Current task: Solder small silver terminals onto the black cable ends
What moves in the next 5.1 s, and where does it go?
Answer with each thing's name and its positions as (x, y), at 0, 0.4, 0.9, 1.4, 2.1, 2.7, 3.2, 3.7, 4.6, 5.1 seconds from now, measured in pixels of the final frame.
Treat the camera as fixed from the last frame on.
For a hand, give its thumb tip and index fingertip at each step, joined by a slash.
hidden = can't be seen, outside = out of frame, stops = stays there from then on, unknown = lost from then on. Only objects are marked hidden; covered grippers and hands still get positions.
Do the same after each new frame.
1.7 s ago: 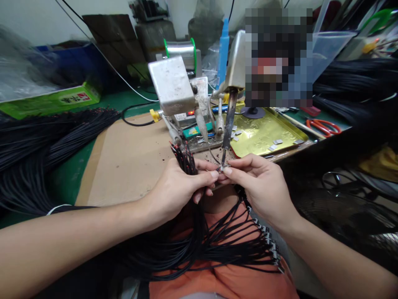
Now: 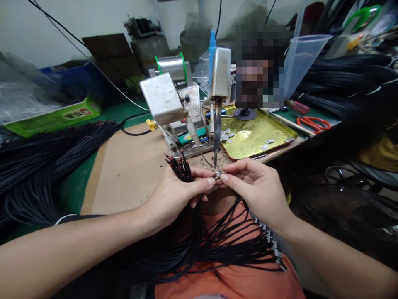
bundle of black cables: (195, 237) (198, 240) (202, 242) (201, 245) (202, 246) (201, 245) (199, 243) (197, 243) stops
small silver terminal: (219, 175) (244, 187) hidden hidden hidden hidden hidden hidden hidden hidden
small silver terminal: (269, 141) (269, 141) (268, 142) (270, 146) (265, 147) (268, 148) (235, 176) (224, 192) stops
small silver terminal: (265, 147) (265, 147) (265, 147) (265, 147) (259, 150) (253, 149) stops
left hand: (218, 180)/(218, 178) (224, 184)/(221, 191) (234, 203)/(225, 203) (235, 204)/(228, 203) (237, 203)/(229, 207) (232, 197)/(231, 204) (230, 192)/(224, 201) (233, 194)/(220, 198) (223, 192)/(218, 196) (224, 195)/(219, 196)
right hand: (219, 181)/(224, 172) (242, 187)/(238, 182) (272, 142)/(263, 144) (274, 146)/(272, 148) (266, 149)/(257, 150) (269, 147)/(270, 148) (237, 177)/(235, 174) (224, 191)/(220, 192) (223, 193)/(225, 191) (223, 192)/(225, 191)

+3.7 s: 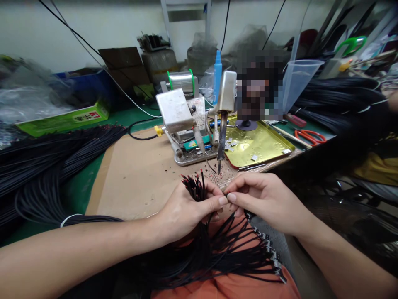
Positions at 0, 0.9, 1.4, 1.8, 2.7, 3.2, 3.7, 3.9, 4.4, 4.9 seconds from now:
bundle of black cables: (202, 245) (202, 243) (201, 243) (198, 241) stops
small silver terminal: (228, 198) (228, 195) (226, 196) (223, 184) (217, 175) (217, 175) (217, 174) (217, 174) (218, 177) (217, 178)
left hand: (236, 199)/(224, 203) (227, 198)/(221, 201) (228, 200)/(222, 202) (226, 193)/(219, 187) (217, 180)/(217, 180) (216, 179)/(217, 180) (216, 179)/(216, 181) (216, 180)/(217, 180) stops
right hand: (228, 196)/(224, 197) (226, 198)/(228, 196) (227, 197)/(228, 197) (225, 190)/(223, 183) (222, 174)/(225, 170) (221, 174)/(225, 170) (223, 174)/(225, 170) (222, 174)/(225, 170) (221, 178)/(226, 173) (223, 178)/(225, 174)

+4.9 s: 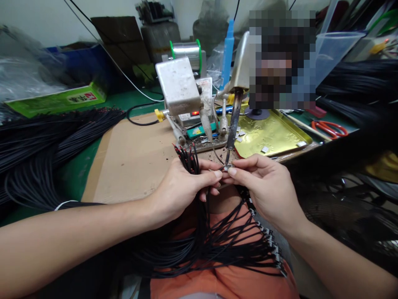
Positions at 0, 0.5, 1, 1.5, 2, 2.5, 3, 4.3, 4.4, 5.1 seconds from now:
bundle of black cables: (202, 233) (201, 234) (202, 235) (208, 241) (215, 248) (210, 243) (205, 242) (202, 238) (202, 237) (200, 233)
small silver terminal: (227, 169) (228, 169) (227, 170) (239, 185) hidden hidden hidden hidden hidden hidden
left hand: (225, 174)/(224, 171) (226, 175)/(226, 172) (227, 175)/(223, 172) (244, 195)/(237, 191) (250, 205)/(248, 215) (236, 187)/(240, 191) (238, 191)/(232, 193) (235, 191)/(232, 186) (232, 190)/(233, 185) (227, 184)/(229, 176)
right hand: (231, 169)/(234, 166) (231, 170)/(234, 165) (231, 171)/(233, 167) (239, 188)/(240, 177) (240, 186)/(232, 172) (240, 185)/(243, 179) (246, 186)/(236, 181) (275, 137)/(274, 136) (267, 143)/(269, 140) (267, 144)/(273, 142)

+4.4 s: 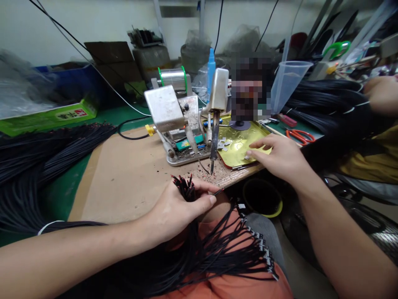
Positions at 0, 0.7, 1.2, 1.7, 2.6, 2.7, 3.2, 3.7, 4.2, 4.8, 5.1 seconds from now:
small silver terminal: (248, 156) (239, 154) (218, 175) (213, 176) (214, 174) (214, 174) (214, 174) (213, 177) stops
left hand: (217, 197)/(219, 192) (212, 192)/(215, 185) (214, 181)/(212, 182) (211, 180)/(212, 183) (209, 178)/(209, 183) (209, 178)/(209, 183) (209, 178)/(211, 184) (211, 181)/(211, 183) stops
right hand: (249, 152)/(251, 149) (244, 154)/(250, 152) (219, 176)/(221, 173) (215, 176)/(217, 171) (216, 176)/(217, 169) (216, 176)/(217, 169) (217, 176)/(216, 169) (215, 179)/(218, 171) (215, 180)/(217, 174) stops

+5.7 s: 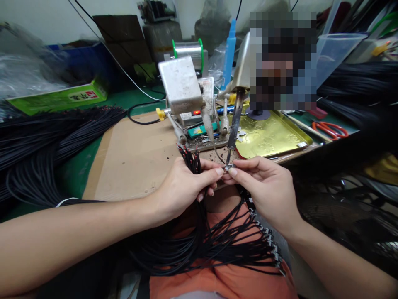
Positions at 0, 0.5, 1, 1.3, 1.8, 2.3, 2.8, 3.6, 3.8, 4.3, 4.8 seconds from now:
bundle of black cables: (200, 233) (201, 232) (200, 233) (201, 234) (208, 238) (218, 246) (210, 244) (205, 244) (204, 243) (206, 237) (208, 237)
small silver terminal: (228, 168) (229, 168) (228, 169) (230, 170) (260, 189) hidden hidden hidden hidden hidden hidden
left hand: (229, 171)/(227, 175) (229, 170)/(227, 175) (227, 173)/(227, 176) (230, 174)/(229, 176) (238, 193)/(234, 190) (239, 224)/(239, 218) (240, 201)/(241, 205) (251, 206)/(233, 196) (245, 200)/(235, 192) (243, 200)/(233, 195) (243, 202)/(234, 199)
right hand: (230, 170)/(233, 165) (230, 171)/(234, 165) (230, 173)/(233, 166) (232, 174)/(234, 168) (238, 192)/(235, 187) (252, 208)/(247, 211) (238, 189)/(234, 196) (241, 190)/(238, 188) (245, 183)/(239, 183) (242, 186)/(241, 188) (307, 147)/(296, 143)

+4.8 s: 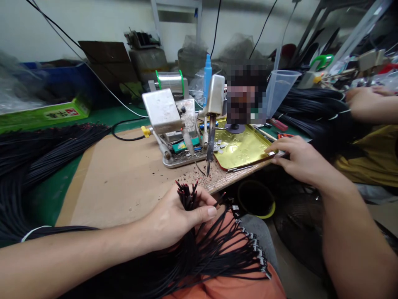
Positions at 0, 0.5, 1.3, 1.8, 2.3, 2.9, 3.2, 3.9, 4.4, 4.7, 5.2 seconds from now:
bundle of black cables: (190, 248) (190, 246) (185, 241) (182, 239) (181, 239) (181, 241) (181, 241) (182, 243) (182, 242) (183, 242) (184, 246)
small silver terminal: (271, 154) (271, 154) (214, 177) (210, 176) (209, 175) (209, 175) (209, 176) (209, 179) (209, 179) (209, 180) (212, 183)
left hand: (220, 209)/(214, 208) (222, 209)/(215, 208) (204, 190)/(207, 181) (198, 187)/(205, 182) (199, 185)/(205, 181) (199, 185)/(205, 182) (200, 185)/(206, 184) (207, 188)/(205, 182) (208, 189)/(205, 182) (208, 189)/(206, 183) (213, 192)/(210, 186)
right hand: (274, 156)/(266, 153) (273, 155)/(271, 156) (216, 178)/(215, 171) (211, 177)/(214, 172) (211, 176)/(214, 171) (211, 176)/(214, 171) (210, 177)/(213, 172) (211, 180)/(215, 175) (211, 180)/(214, 175) (211, 181)/(215, 177) (215, 186)/(220, 182)

